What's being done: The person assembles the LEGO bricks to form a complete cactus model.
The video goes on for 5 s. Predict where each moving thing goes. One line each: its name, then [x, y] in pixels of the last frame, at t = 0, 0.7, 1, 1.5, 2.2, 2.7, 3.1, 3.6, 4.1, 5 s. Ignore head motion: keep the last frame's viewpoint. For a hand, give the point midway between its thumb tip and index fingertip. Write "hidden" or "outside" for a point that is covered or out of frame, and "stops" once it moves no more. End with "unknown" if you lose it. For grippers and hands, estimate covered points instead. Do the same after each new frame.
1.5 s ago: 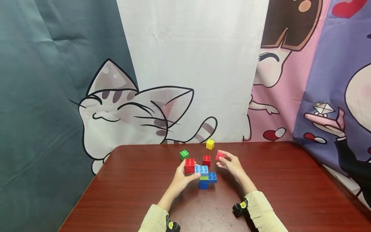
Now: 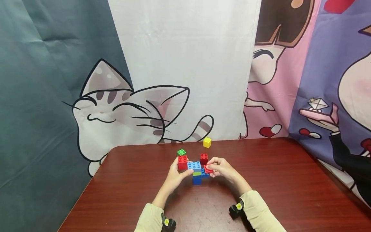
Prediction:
right hand: [206, 167] [207, 168] [205, 168] [205, 168] [205, 167] [205, 168] [205, 167] [207, 162] [209, 155] [203, 158]

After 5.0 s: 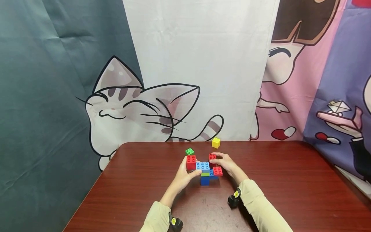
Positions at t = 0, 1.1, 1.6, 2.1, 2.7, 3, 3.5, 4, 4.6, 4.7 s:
red square LEGO brick: [213, 159] [220, 158] [223, 163] [223, 166] stops
right hand: [211, 158] [220, 156] [223, 160] [223, 164] [224, 164] [222, 164] stops

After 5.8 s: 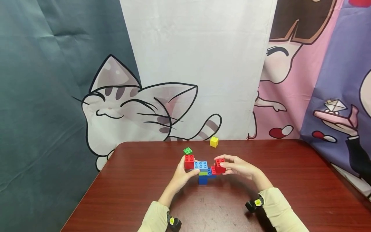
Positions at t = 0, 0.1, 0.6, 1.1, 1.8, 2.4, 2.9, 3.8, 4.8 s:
yellow LEGO brick: [214, 142] [214, 142] [214, 142] [214, 142] [214, 142] [214, 142] [214, 141] [217, 141] [222, 136]
right hand: [218, 163] [217, 163] [216, 163] [216, 159] [221, 142] [219, 138] [215, 142] [220, 141] [224, 133]

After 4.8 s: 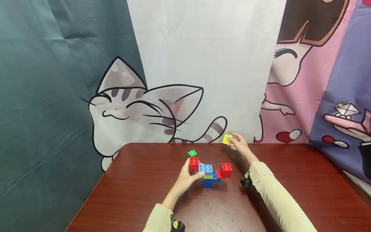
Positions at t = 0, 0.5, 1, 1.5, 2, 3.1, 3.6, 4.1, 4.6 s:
yellow LEGO brick: [227, 139] [225, 136] [219, 143] [218, 149] [212, 156] [209, 163] stops
right hand: [230, 135] [226, 133] [221, 140] [219, 146] [214, 154] [208, 161] stops

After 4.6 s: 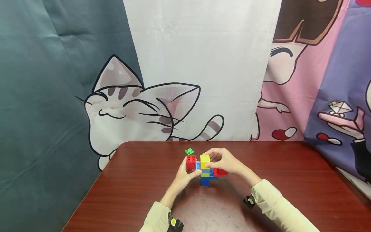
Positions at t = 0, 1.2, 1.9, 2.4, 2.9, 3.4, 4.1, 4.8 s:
green LEGO brick: [190, 152] [190, 152] [190, 152] [190, 152] [190, 152] [190, 152] [188, 152] [190, 144]
left hand: [198, 165] [198, 164] [188, 167] [185, 154] [188, 153] [188, 155] [187, 154] [188, 143]

